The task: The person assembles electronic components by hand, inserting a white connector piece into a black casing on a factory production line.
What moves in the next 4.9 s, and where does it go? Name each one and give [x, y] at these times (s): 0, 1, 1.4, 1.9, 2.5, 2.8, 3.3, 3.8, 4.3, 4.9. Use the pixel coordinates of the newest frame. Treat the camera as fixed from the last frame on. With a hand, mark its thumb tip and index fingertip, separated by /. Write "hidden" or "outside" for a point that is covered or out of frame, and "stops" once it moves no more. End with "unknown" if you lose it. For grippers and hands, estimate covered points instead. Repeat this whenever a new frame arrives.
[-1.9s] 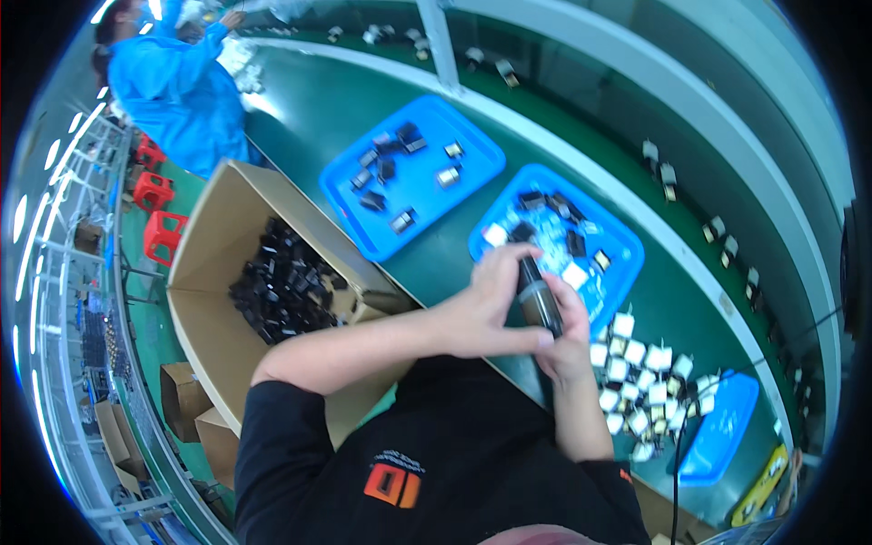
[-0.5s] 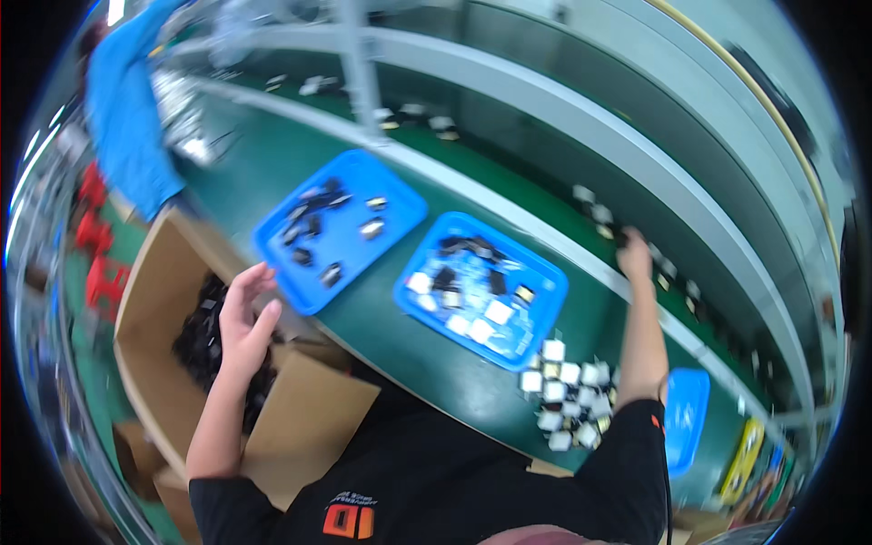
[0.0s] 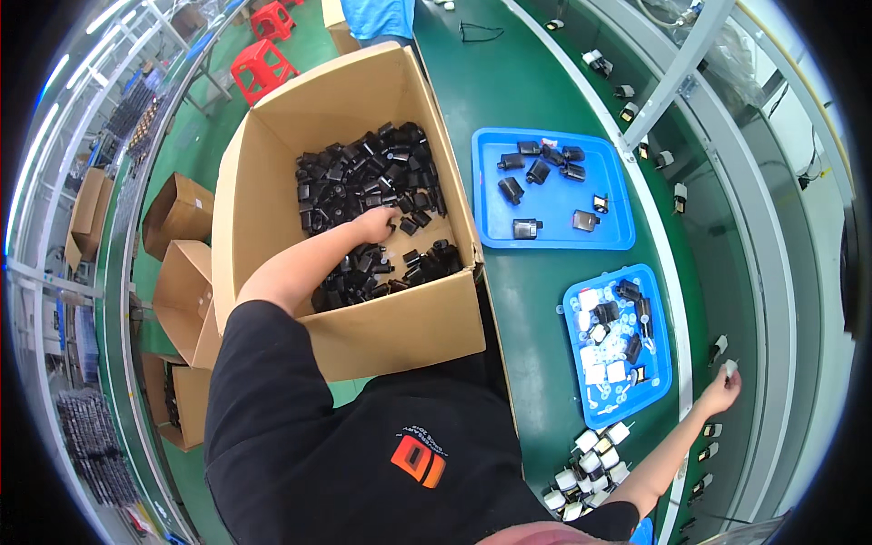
black casing: [392, 221] [465, 206] [649, 375] [665, 406] [684, 411] [670, 406] [656, 407] [673, 415] [666, 400] [721, 379]
white connector piece with black base: [729, 372] [636, 406] [637, 418] [619, 405] hidden hidden hidden hidden [602, 349] hidden
left hand: [389, 230]/[397, 216] [454, 216]/[460, 189] [570, 358]/[606, 341] [579, 387]/[614, 365] [583, 420]/[637, 384] [587, 417]/[632, 392] [588, 421]/[630, 390] [572, 399]/[637, 355] [585, 402]/[607, 336] [377, 216]/[380, 216]
right hand: [726, 367]/[733, 369] [640, 423]/[652, 410] [618, 420]/[656, 416] [603, 405]/[628, 398] [606, 396]/[611, 375] [599, 391]/[595, 371] [610, 392]/[589, 344] [579, 400]/[613, 349] [570, 398]/[608, 353] [705, 372]/[717, 365]

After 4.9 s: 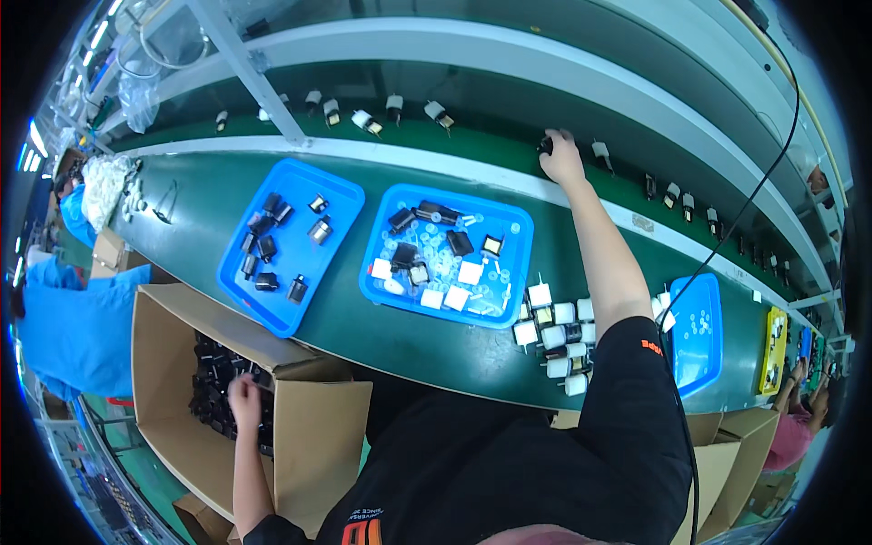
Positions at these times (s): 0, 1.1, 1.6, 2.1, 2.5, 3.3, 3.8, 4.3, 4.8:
black casing: [546, 144] [518, 174] stops
black casing: hidden hidden [216, 379] [390, 337] [400, 325] [481, 324] [479, 327] [476, 328] [473, 321]
white connector piece with black base: [601, 153] [553, 258] [499, 288] [450, 319] [447, 308] hidden hidden hidden hidden
left hand: [251, 385]/[253, 384] [291, 400]/[295, 398] [245, 385]/[229, 362] [404, 354]/[404, 308] [414, 343]/[409, 298] [468, 355]/[460, 305] stops
right hand: [548, 151]/[549, 134] [562, 255]/[556, 238] [504, 299]/[505, 277] [432, 335]/[438, 310] [434, 325]/[432, 304] [487, 303]/[458, 298] [477, 301]/[457, 294] stops

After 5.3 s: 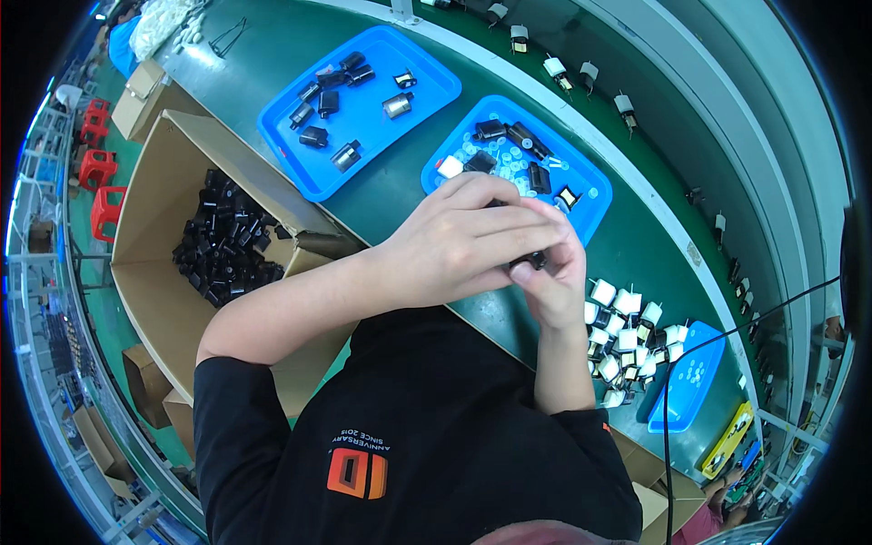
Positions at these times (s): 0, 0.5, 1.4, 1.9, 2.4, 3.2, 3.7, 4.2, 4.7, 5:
black casing: [529, 258] [542, 254] hidden hidden hidden [706, 207] stops
black casing: hidden hidden hidden [288, 223] [240, 219] [485, 233] [521, 261] [549, 279] [531, 262] [534, 248]
white connector piece with black base: hidden hidden [659, 133] [645, 175] [579, 235] [546, 249] hidden hidden hidden [501, 221]
left hand: [517, 272]/[552, 236] [537, 289]/[531, 188] [284, 278]/[278, 260] [291, 246]/[287, 227] [257, 224]/[240, 208] [496, 259]/[507, 213] [517, 302]/[553, 232] [542, 307]/[569, 249] [519, 280]/[557, 233] [523, 292]/[529, 181]
right hand: [510, 276]/[524, 198] [534, 285]/[531, 212] [649, 127]/[658, 129] [642, 185]/[652, 171] [582, 249]/[597, 224] [523, 259]/[542, 236] [544, 254]/[535, 226] [560, 257]/[537, 236] [537, 276]/[541, 206] [543, 271]/[521, 202]

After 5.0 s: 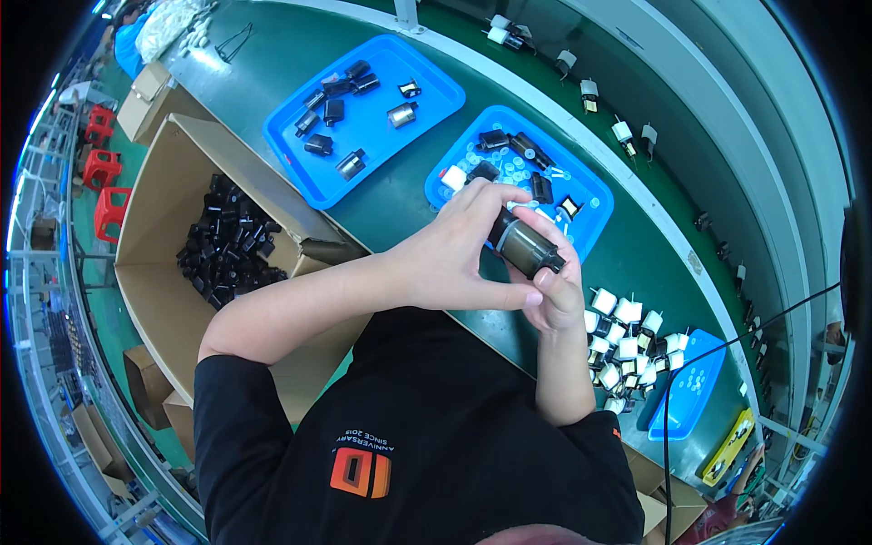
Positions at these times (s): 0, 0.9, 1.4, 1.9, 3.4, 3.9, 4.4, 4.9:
black casing: [533, 253] [514, 261] [522, 270] [558, 264] hidden hidden hidden hidden
white connector piece with black base: [500, 228] [493, 228] [506, 238] [524, 230] hidden hidden hidden hidden
black casing: hidden hidden hidden hidden hidden [298, 234] [343, 235] [483, 251]
white connector piece with black base: hidden hidden hidden hidden [676, 169] [587, 230] [502, 267] [549, 261]
left hand: [522, 297]/[527, 189] [516, 299]/[506, 210] [524, 324]/[516, 222] [527, 331]/[540, 204] [314, 264]/[311, 251] [300, 244]/[297, 225] [334, 253]/[352, 224] [489, 277]/[505, 235]
right hand: [541, 275]/[520, 209] [516, 285]/[505, 221] [512, 308]/[515, 229] [581, 296]/[544, 216] [671, 174]/[679, 163] [585, 239]/[600, 215] [483, 284]/[501, 251] [524, 269]/[544, 245]

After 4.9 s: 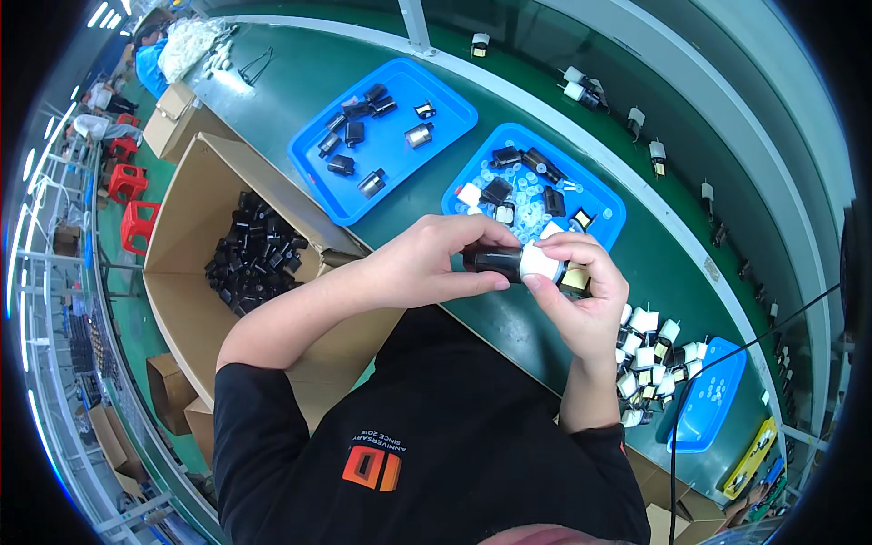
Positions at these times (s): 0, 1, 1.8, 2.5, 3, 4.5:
black casing: [493, 262] [555, 293] [553, 269] [592, 199] hidden hidden
white connector piece with black base: [556, 270] hidden [523, 229] hidden hidden hidden
left hand: [499, 287]/[514, 247] [547, 316]/[573, 263] [527, 303]/[540, 203] [493, 267]/[486, 167] [314, 263]/[313, 250] [408, 271]/[417, 221]
right hand: [533, 278]/[551, 254] [566, 273]/[546, 257] [542, 301]/[539, 225] [593, 222]/[605, 176] [708, 200]/[713, 192] [518, 277]/[544, 251]

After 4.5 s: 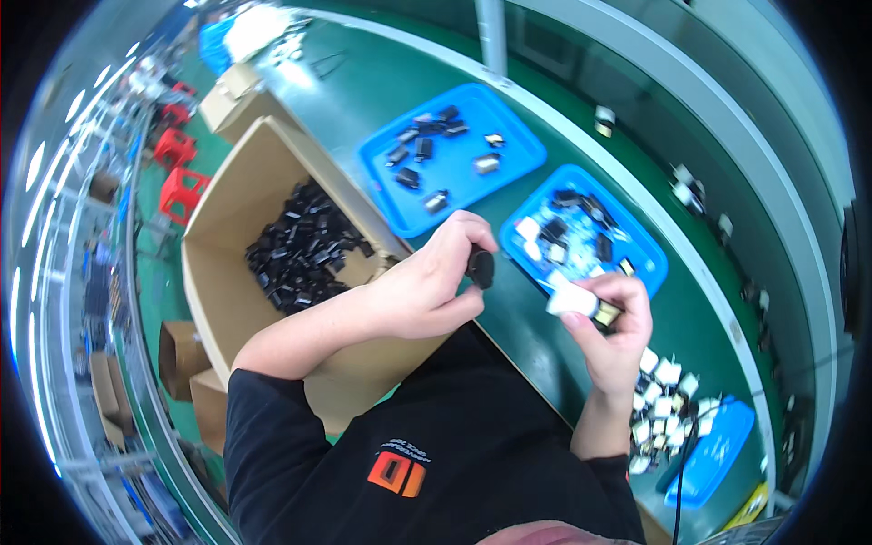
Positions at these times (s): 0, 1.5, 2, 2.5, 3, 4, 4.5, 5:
black casing: [480, 267] [582, 321] [582, 320] [574, 306] [565, 292] [756, 280] hidden hidden
white connector piece with black base: [583, 305] hidden hidden hidden [549, 259] hidden hidden hidden
white connector piece with black base: hidden hidden hidden hidden hidden hidden [754, 262] [689, 322]
left hand: [471, 292]/[489, 247] [570, 348]/[594, 299] [572, 344]/[600, 297] [564, 325]/[598, 278] [564, 324]/[556, 239] [297, 241]/[297, 227] [376, 269]/[378, 258] [406, 280]/[405, 270]
right hand: [570, 314]/[596, 293] [594, 306]/[579, 295] [591, 304]/[578, 290] [594, 319]/[595, 266] [568, 321]/[556, 256] [745, 281]/[752, 274] [759, 262]/[753, 254] [702, 327]/[693, 311]

